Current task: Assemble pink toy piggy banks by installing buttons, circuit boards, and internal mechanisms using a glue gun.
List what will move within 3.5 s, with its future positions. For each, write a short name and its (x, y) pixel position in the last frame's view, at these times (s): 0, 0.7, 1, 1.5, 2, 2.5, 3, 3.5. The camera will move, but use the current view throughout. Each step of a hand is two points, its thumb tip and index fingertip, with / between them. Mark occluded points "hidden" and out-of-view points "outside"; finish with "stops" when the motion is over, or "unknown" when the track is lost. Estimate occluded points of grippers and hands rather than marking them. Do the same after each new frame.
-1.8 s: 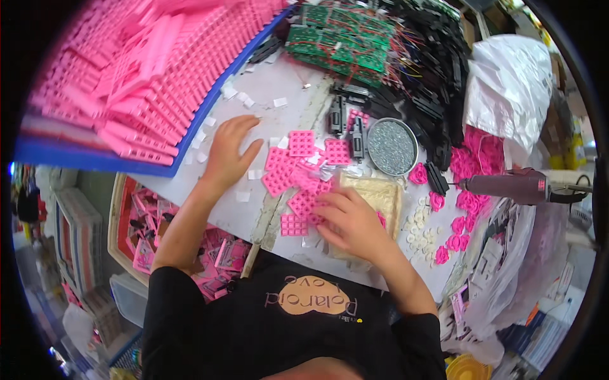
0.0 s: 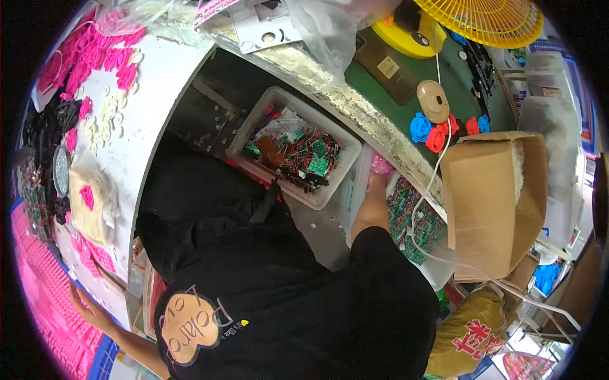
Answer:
clear bag of pink keypads: (381, 163) (379, 170) (328, 159) (190, 210) (73, 329) (85, 330) (83, 333) (81, 335)
left hand: (77, 288)/(69, 281) (83, 242)/(73, 224) (169, 227)/(170, 205) (184, 277)/(88, 212) (98, 333)/(86, 352) (87, 350)/(81, 369) (59, 322)/(63, 320) (57, 323)/(61, 319)
right hand: (370, 166)/(380, 164) (390, 166)/(391, 161) (345, 167)/(342, 169) (232, 219)/(244, 205) (41, 304)/(41, 294) (63, 327)/(61, 323) (55, 315)/(55, 312) (55, 315)/(54, 319)

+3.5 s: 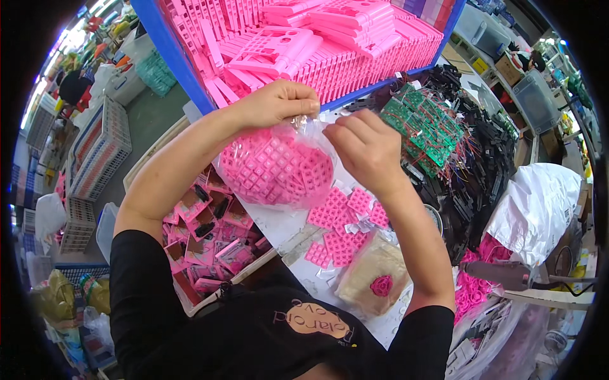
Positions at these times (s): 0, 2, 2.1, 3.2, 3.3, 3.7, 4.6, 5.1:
clear bag of pink keypads: (277, 167) (290, 168) (293, 169) (299, 148) (298, 151) (298, 156) (301, 152) (297, 149)
left hand: (319, 109)/(315, 120) (361, 139)/(361, 121) (360, 139)/(363, 118) (298, 204)/(308, 172) (295, 209)/(307, 178) (287, 210)/(253, 166) (279, 190)/(275, 180) (309, 198)/(307, 160)
right hand: (334, 138)/(334, 132) (305, 185)/(327, 171) (305, 179)/(327, 168) (380, 204)/(383, 196) (376, 191)/(379, 184) (349, 183)/(351, 180) (309, 223)/(310, 218) (337, 280)/(343, 265)

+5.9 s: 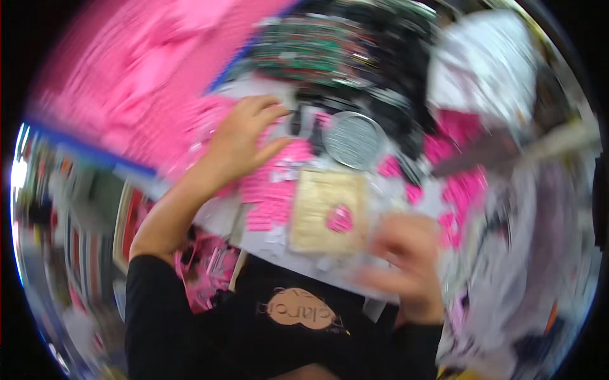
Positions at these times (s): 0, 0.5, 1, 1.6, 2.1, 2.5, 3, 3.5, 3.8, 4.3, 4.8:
pink piggy bank front panel: hidden hidden hidden hidden hidden (135, 58) (122, 21) (345, 170) (310, 213) (312, 204) (334, 231)
Hello Kitty printed faceplate: hidden hidden hidden hidden hidden hidden hidden hidden hidden (512, 242) (345, 275)
left hand: (280, 142)/(280, 112) (248, 138)/(253, 117) (240, 73)/(235, 68) (299, 202)/(308, 178) (286, 200)/(287, 184) (128, 65)/(119, 73) (129, 36)/(117, 40) (281, 210)/(258, 165) (288, 201)/(288, 162) (284, 201)/(282, 166) (318, 205)/(340, 191)
right hand: (350, 274)/(361, 260) (175, 263)/(170, 256) (196, 274)/(190, 267) (364, 242)/(369, 231) (355, 228)/(365, 209) (374, 233)/(377, 219) (371, 244)/(374, 233) (361, 205)/(354, 176) (415, 246)/(409, 234) (505, 249)/(505, 251) (368, 267)/(364, 253)

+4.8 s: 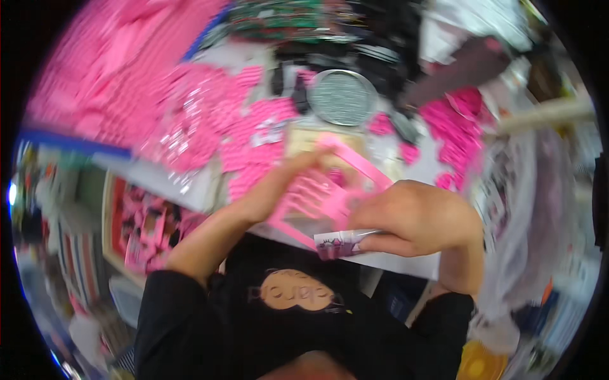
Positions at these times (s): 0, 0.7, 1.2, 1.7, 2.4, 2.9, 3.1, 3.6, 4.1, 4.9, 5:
pink piggy bank front panel: (328, 195) (313, 152) (307, 163) (300, 169) (287, 166) (285, 162) (285, 157) (298, 148) (309, 147) (325, 174) (325, 174)
Hello Kitty printed faceplate: (344, 243) (331, 184) (294, 180) (287, 188) (283, 175) (281, 174) (282, 166) (294, 158) (304, 159) hidden hidden
left hand: (311, 164)/(333, 151) (299, 194)/(289, 143) (297, 195)/(257, 129) (292, 199)/(253, 139) (236, 143)/(252, 141) (232, 136)/(248, 137) (229, 135)/(249, 132) (238, 142)/(265, 146) (258, 123)/(271, 125) (281, 205)/(300, 184) (297, 218)/(317, 189)
right hand: (371, 234)/(365, 217) (362, 180)/(362, 155) (333, 185)/(330, 157) (311, 199)/(318, 161) (318, 228)/(310, 187) (323, 228)/(320, 196) (322, 223)/(325, 192) (329, 207)/(334, 182) (329, 218)/(334, 188) (343, 195)/(350, 159) (343, 195)/(350, 161)

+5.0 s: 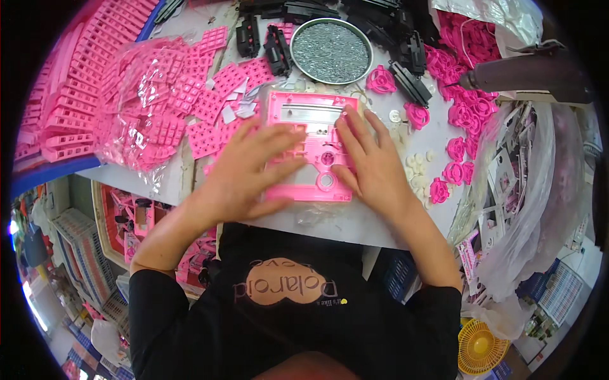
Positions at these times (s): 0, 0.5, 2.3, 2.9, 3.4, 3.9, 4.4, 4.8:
gray electric screwdriver: (529, 74) (529, 74) (529, 74) (529, 74) (529, 74) (474, 164) (464, 203) (452, 168)
small screw: hidden hidden hidden hidden hidden (340, 171) (323, 178) (320, 152)
left hand: (283, 201)/(303, 166) (295, 205)/(312, 173) (305, 195)/(308, 173) (306, 160)/(308, 140) (340, 50)/(332, 51) (322, 175)/(324, 173) (326, 190)/(326, 175) (318, 186)/(328, 166)
right hand: (336, 167)/(341, 125) (397, 119)/(400, 116) (331, 157)/(340, 154) (334, 155)/(345, 150) (532, 104)/(548, 86) (419, 185)/(424, 80) (391, 242)/(405, 159) (383, 170)/(391, 114)

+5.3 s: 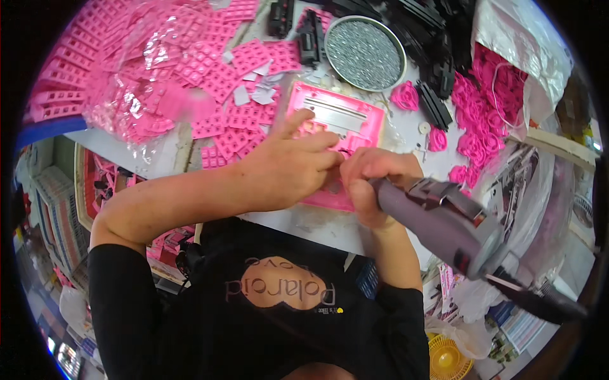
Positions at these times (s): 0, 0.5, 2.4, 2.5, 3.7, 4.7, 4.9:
gray electric screwdriver: (440, 221) (532, 195) (579, 137) stops
pink button keypad: hidden (250, 56) (294, 142) (295, 141) (306, 148) (306, 148) hidden
brown and green circuit board with wires: hidden hidden hidden hidden hidden (251, 127) (257, 141)
left hand: (319, 182)/(324, 174) (248, 69)/(243, 54) (243, 146)/(248, 135) (251, 129)/(254, 118) unknown
right hand: (340, 186)/(364, 163) (498, 177)/(514, 116) (288, 200)/(300, 131) (283, 205)/(299, 133) (287, 204)/(295, 135) (367, 121)/(343, 112) (314, 112)/(294, 126)

